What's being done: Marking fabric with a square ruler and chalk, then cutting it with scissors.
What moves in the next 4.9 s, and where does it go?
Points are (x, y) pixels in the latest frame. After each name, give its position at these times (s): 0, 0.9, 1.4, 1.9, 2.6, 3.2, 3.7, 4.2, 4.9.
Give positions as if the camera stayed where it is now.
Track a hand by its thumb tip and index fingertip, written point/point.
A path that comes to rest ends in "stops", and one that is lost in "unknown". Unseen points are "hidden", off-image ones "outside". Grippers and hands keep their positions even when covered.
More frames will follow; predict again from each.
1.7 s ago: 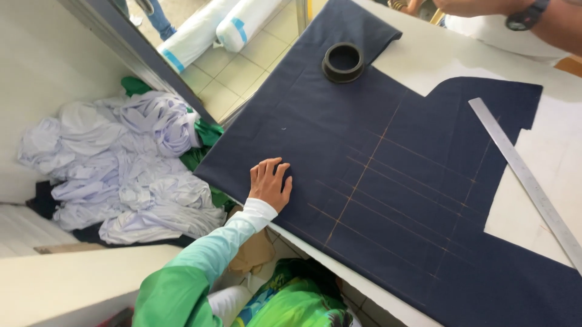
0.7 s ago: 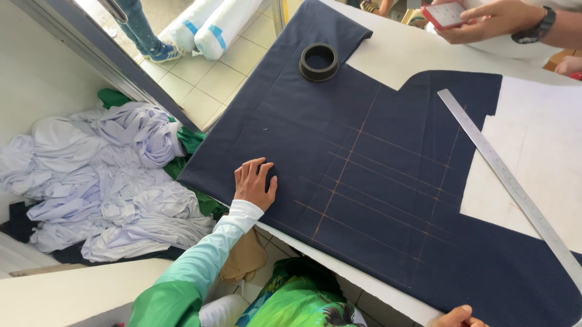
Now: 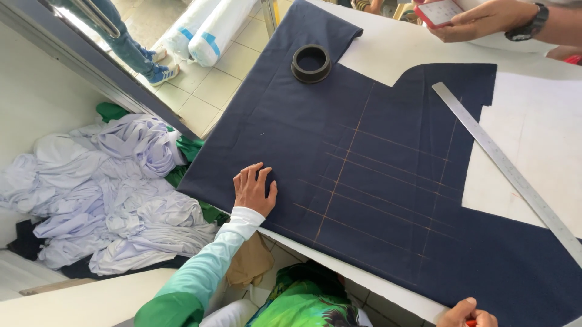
metal L-shaped square ruler: (526, 189) (526, 189) (526, 189) (526, 189) (526, 189) (526, 189) outside (511, 237) (510, 241)
orange tailor's chalk: hidden (471, 326) (469, 324) (467, 323) (467, 326) outside outside (356, 304) (418, 324)
left hand: (273, 182)/(269, 170) (274, 184)/(270, 172) (273, 184)/(269, 172) (272, 184)/(269, 171) (273, 183)/(271, 171) (274, 183)/(272, 172) (276, 182)/(272, 171) (275, 184)/(273, 173) (292, 196)/(290, 187)

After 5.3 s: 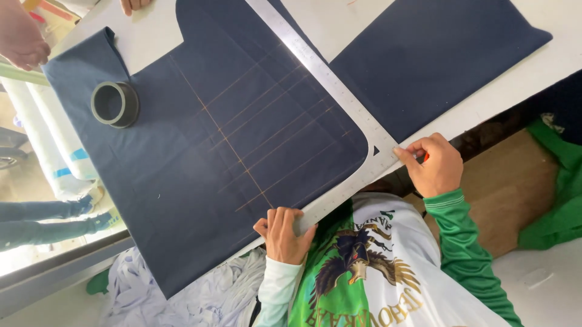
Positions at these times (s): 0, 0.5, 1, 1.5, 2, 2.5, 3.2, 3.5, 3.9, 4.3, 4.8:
metal L-shaped square ruler: (333, 86) (329, 89) (330, 96) (314, 83) (310, 83) (315, 86) (316, 88) (318, 90) (323, 89) stops
orange tailor's chalk: (421, 155) (417, 158) (419, 161) (418, 158) (418, 160) (420, 160) (377, 128) stops
left hand: (314, 230)/(300, 216) (299, 226)/(289, 213) (296, 220)/(284, 210) (279, 204)/(267, 195) (277, 199)/(267, 189) (276, 197)/(269, 187) (279, 198)/(272, 187) (279, 198)/(272, 187) (283, 195)/(276, 185) stops
right hand: (396, 150)/(410, 154) (390, 152)/(403, 156) (390, 153)/(402, 158) (390, 152)/(402, 158) (390, 153)/(401, 159) (395, 156)/(402, 150) (371, 132)/(376, 116) (381, 131)/(381, 115) (383, 133)/(385, 115) (383, 135)/(384, 119) (382, 135)/(381, 118)

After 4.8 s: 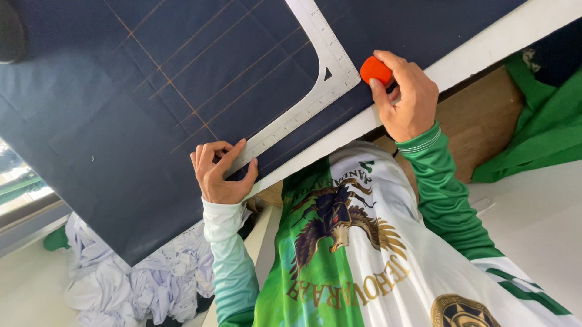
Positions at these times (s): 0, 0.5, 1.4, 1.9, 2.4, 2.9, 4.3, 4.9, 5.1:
metal L-shaped square ruler: (306, 11) (305, 12) outside outside outside outside outside outside outside
orange tailor's chalk: (376, 71) (369, 74) (414, 59) (388, 19) (391, 17) (391, 13) (396, 11) (401, 17) (392, 28)
left hand: (254, 155)/(245, 141) (345, 83)/(340, 71) (340, 87)/(333, 71) (320, 116)/(294, 88) (308, 125)/(288, 111) (308, 120)/(308, 93) (301, 105)/(293, 83) (309, 108)/(301, 88) (310, 109)/(301, 90)
right hand: (375, 78)/(377, 55) (372, 77)/(369, 56) (417, 61)/(412, 35) (385, 29)/(375, 21) (387, 23)/(379, 17) (387, 19)/(380, 14) (390, 18)/(382, 11) (377, 25)/(384, 15) (369, 39)/(379, 26)

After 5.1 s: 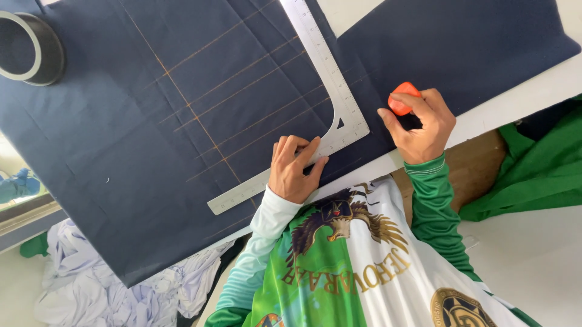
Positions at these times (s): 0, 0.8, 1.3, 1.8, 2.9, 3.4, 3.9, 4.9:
metal L-shaped square ruler: (324, 60) (325, 60) (325, 62) (321, 54) (323, 56) (322, 55) (318, 50) (315, 45)
orange tailor's chalk: (404, 98) (396, 99) (396, 99) (393, 98) (386, 61) outside outside (477, 98)
left hand: (324, 156)/(319, 140) (327, 155)/(321, 139) (326, 154)/(321, 138) (317, 111)/(304, 94) (306, 32)/outside (307, 36)/outside (297, 35)/outside (304, 31)/outside
right hand: (383, 104)/(393, 95) (367, 116)/(384, 96) (366, 117)/(385, 96) (365, 115)/(382, 96) (388, 63)/(378, 56) outside outside (478, 106)/(496, 92)

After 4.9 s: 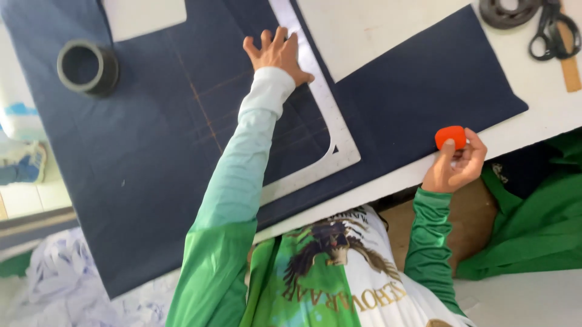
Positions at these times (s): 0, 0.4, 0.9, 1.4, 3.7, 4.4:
metal L-shaped square ruler: (320, 91) (321, 93) (322, 99) (320, 96) hidden (274, 131)
orange tailor's chalk: (450, 138) (446, 117) (384, 81) (369, 55) (419, 218) (429, 155)
right hand: (452, 144)/(464, 134) (447, 121)/(462, 109) (385, 81)/(392, 69) (368, 62)/(378, 34) (426, 220)/(414, 212) (411, 138)/(422, 151)

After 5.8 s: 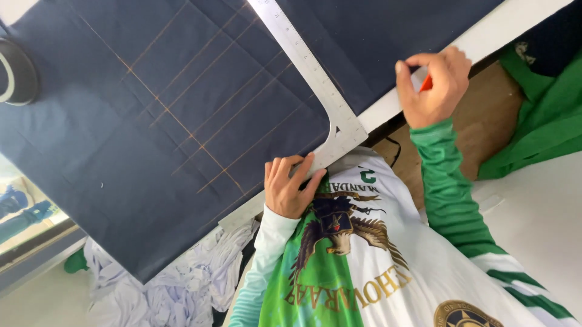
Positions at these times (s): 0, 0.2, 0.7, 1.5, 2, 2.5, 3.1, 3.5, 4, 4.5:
metal L-shaped square ruler: (307, 65) (309, 69) (307, 74) (312, 77) (317, 82) (313, 83) (282, 111) (264, 109) (202, 161) (150, 161)
orange tailor's chalk: (426, 84) (395, 126) (381, 134) (344, 84) (347, 93) (413, 111) (427, 63) (427, 57) stops
left hand: (324, 168)/(312, 157) (324, 170)/(313, 157) (322, 173)/(311, 161) (325, 171)/(313, 164) (325, 169)/(313, 163) (322, 170)/(309, 164) (296, 198)/(281, 188) (286, 203)/(262, 212) (219, 289)/(209, 283) (185, 235)/(167, 249)
right hand: (398, 62)/(408, 67) (360, 110)/(367, 101) (350, 123)/(354, 116) (344, 85)/(350, 77) (350, 95)/(352, 90) (419, 106)/(412, 94) (408, 49)/(425, 55) (404, 44)/(426, 48) stops

